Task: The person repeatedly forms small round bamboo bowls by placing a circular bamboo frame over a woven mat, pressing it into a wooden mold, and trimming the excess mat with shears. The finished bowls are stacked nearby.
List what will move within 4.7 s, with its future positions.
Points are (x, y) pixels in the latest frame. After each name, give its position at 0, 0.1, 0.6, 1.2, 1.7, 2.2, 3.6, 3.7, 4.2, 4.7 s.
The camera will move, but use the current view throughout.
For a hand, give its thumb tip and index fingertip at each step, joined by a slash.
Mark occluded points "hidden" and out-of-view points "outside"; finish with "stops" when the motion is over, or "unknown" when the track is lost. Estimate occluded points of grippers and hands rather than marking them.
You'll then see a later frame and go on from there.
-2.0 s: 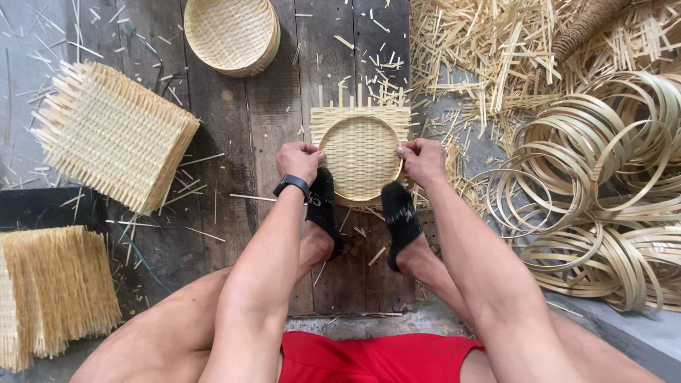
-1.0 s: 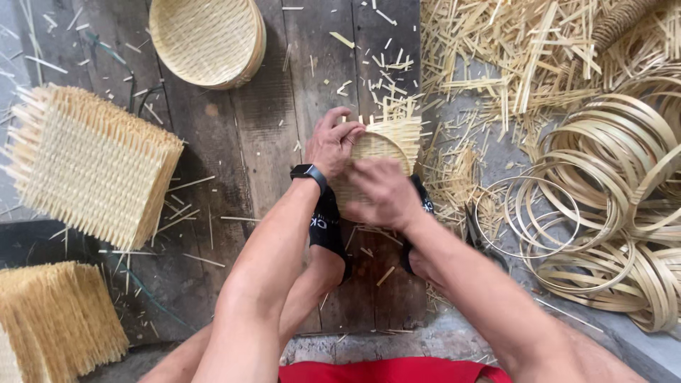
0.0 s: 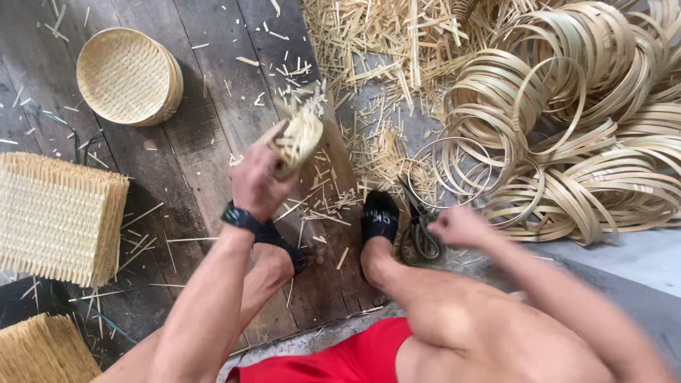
round woven bamboo bowl with rim: (298, 138) (298, 160) (288, 168) (294, 167) (306, 167) (317, 169) (311, 176) stops
round wooden mold: (281, 147) (277, 156) (285, 181) (295, 175) (308, 176) (319, 175) (314, 180) (315, 178) (320, 180) (315, 182)
gray-handled shears: hidden hidden (455, 205) (458, 277) (380, 198) (370, 161) (373, 155) stops
left hand: (291, 168)/(278, 162) (293, 199)/(287, 186) (303, 220)/(290, 193) (319, 185)/(278, 152) (338, 183)/(298, 151) (343, 187)/(314, 151) (327, 206)/(314, 154) (325, 207)/(318, 154) (343, 197)/(310, 154) (324, 214)/(323, 162)
right hand: (430, 224)/(440, 228) (424, 241)/(437, 229) (446, 227)/(459, 220) (458, 293)/(465, 289) (374, 208)/(398, 194) (383, 170)/(402, 159) (384, 151)/(393, 148) (378, 157)/(393, 145) (383, 155)/(393, 144) (382, 149)/(390, 146)

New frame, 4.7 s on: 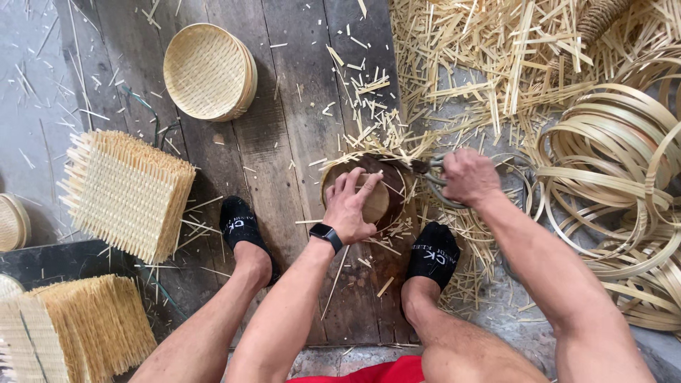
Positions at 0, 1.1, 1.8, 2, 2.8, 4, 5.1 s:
round woven bamboo bowl with rim: (366, 191) (366, 193) (367, 196) (367, 197) (370, 203) (376, 210) (374, 200)
round wooden mold: (368, 196) (369, 196) (370, 199) (370, 200) (369, 208) (374, 215) (373, 202)
gray-handled shears: (428, 170) (423, 171) (424, 172) (426, 172) (429, 151) (380, 114) (380, 114)
left hand: (371, 228)/(380, 176) (374, 225)/(388, 179) (367, 227)/(391, 191) (365, 230)/(392, 195) (357, 176)/(343, 166) (344, 176)/(339, 173) (359, 230)/(359, 224)
right hand: (444, 167)/(454, 166) (442, 173)/(455, 164) (435, 177)/(454, 162) (443, 171)/(451, 166) (437, 173)/(446, 161) (403, 198)/(420, 189) (409, 211)/(412, 213)

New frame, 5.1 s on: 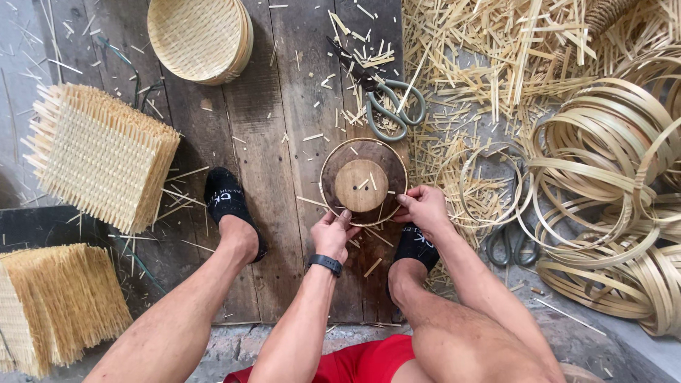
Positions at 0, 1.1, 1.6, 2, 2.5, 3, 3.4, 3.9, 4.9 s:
round woven bamboo bowl with rim: (364, 182) (352, 189) (352, 188) (343, 168) (370, 171) (336, 161) (326, 126) (199, 21) (195, 20)
round wooden mold: (363, 184) (353, 187) (351, 186) (353, 175) (381, 184) (425, 190) (420, 207) (427, 223) (391, 158)
gray-handled shears: (378, 91) (421, 181) (425, 167) (448, 94) stops
left hand: (347, 211)/(347, 205) (358, 220)/(352, 215) (354, 221)/(346, 214) (323, 201)/(316, 182) (347, 179)/(345, 162) (308, 192)/(302, 177) (309, 162)/(320, 153) (236, 72)/(240, 62) (169, 178)/(148, 167)
right hand: (399, 195)/(401, 197) (424, 198)/(446, 190) (422, 188)/(443, 186) (419, 133)/(435, 122) (372, 193)/(392, 173) (452, 199)/(434, 182) (446, 212)/(433, 196) (454, 223)/(438, 208) (423, 173)/(418, 164)

